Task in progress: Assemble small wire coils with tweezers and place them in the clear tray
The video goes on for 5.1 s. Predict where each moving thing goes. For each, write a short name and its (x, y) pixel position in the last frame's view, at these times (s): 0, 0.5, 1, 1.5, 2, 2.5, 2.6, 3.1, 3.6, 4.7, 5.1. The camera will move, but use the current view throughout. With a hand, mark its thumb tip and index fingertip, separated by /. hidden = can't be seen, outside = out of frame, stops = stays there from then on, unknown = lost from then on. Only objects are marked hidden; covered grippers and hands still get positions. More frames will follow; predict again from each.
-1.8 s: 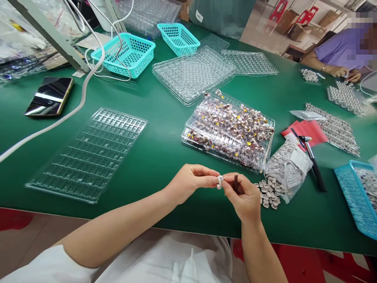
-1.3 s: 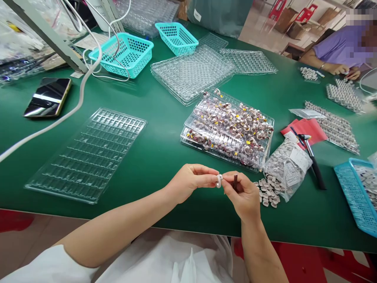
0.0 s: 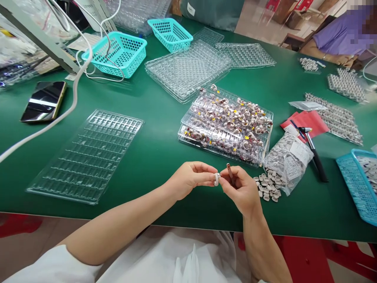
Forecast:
metal tweezers: (231, 175) (232, 178) (232, 179) (231, 180) (231, 177) (231, 175) (232, 175) (231, 175) (230, 182) stops
right hand: (221, 179)/(222, 177) (222, 179)/(221, 178) (222, 181)/(223, 180) (222, 181)/(222, 181) (222, 180)/(222, 178) (223, 178)/(220, 181) (223, 178)/(219, 180) (222, 178)/(219, 178) (220, 182)/(215, 172) (222, 182)/(216, 176) (220, 185)/(216, 177)

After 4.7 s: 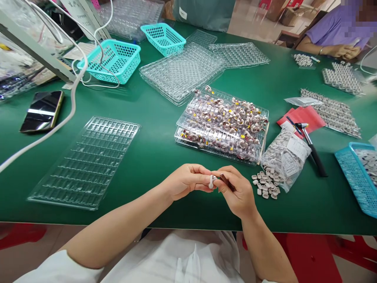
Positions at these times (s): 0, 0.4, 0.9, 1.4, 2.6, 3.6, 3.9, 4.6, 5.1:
small white curved coil component: (211, 182) (210, 183) (210, 184) (210, 184) (221, 187) (219, 186) (216, 176) (213, 179) (213, 180)
metal tweezers: (227, 183) (225, 184) (223, 185) (226, 185) (230, 188) (228, 191) (222, 182) (224, 183) (223, 187)
left hand: (213, 180)/(213, 178) (212, 181)/(212, 178) (213, 181)/(210, 179) (212, 182)/(213, 181) (214, 193)/(213, 175) (221, 199)/(226, 172) (216, 183)/(214, 172) (212, 177)/(209, 177) (216, 192)/(219, 162)
right hand: (218, 181)/(212, 176) (216, 185)/(212, 177) (217, 185)/(210, 177) (215, 184)/(210, 176) (216, 189)/(210, 178) (215, 186)/(209, 183) (220, 179)/(214, 166) (216, 181)/(213, 168) (216, 182)/(211, 175)

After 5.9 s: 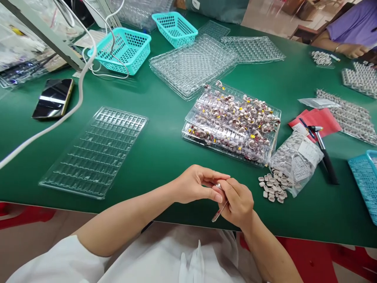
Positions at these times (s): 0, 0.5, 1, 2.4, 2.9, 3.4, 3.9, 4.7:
small white curved coil component: (218, 186) (218, 185) (222, 181) (224, 182) (224, 182) (224, 182) (222, 183) (218, 184)
metal tweezers: (220, 210) (221, 208) (234, 198) (240, 187) (240, 188) (246, 192) (246, 194) (240, 193)
left hand: (222, 203)/(231, 178) (222, 199)/(230, 177) (224, 199)/(230, 171) (221, 182)/(223, 172) (221, 183)/(224, 175) (221, 181)/(227, 176) (221, 182)/(227, 177) (223, 184)/(221, 179)
right hand: (218, 190)/(216, 185) (217, 188)/(214, 181) (225, 184)/(225, 172) (227, 182)/(226, 176) (228, 182)/(228, 177) (230, 183)/(228, 175) (228, 185)/(228, 175) (225, 185)/(222, 175)

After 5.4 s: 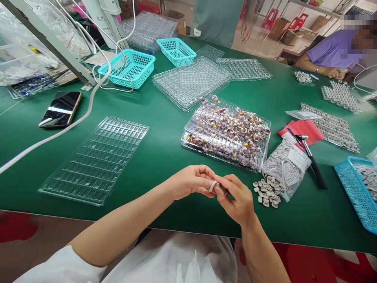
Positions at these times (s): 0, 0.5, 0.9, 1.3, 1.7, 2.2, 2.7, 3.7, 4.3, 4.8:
small white curved coil component: (213, 186) (217, 183) (212, 187) (213, 186) (215, 184) (213, 189) (216, 192) (220, 181) (216, 181) (213, 182)
metal tweezers: (226, 192) (226, 191) (223, 189) (224, 188) (224, 190) (217, 209) (216, 213) hidden hidden (227, 193)
left hand: (216, 184)/(215, 179) (218, 180)/(212, 183) (215, 181)/(212, 187) (215, 181)/(214, 188) (217, 181)/(211, 181) (219, 205)/(228, 179) (219, 205)/(227, 183) (214, 180)/(219, 181) unknown
right hand: (219, 190)/(214, 177) (220, 185)/(217, 175) (218, 186)/(214, 178) (217, 187)/(213, 179) (217, 185)/(215, 177) (214, 192)/(212, 187) (215, 194)/(214, 189) unknown

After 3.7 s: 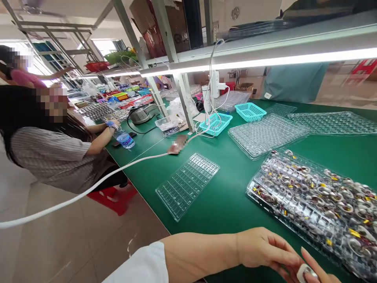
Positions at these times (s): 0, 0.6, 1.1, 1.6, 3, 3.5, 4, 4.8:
small white curved coil component: (306, 273) (301, 270) (298, 267) outside (301, 278) (302, 281) outside (305, 263)

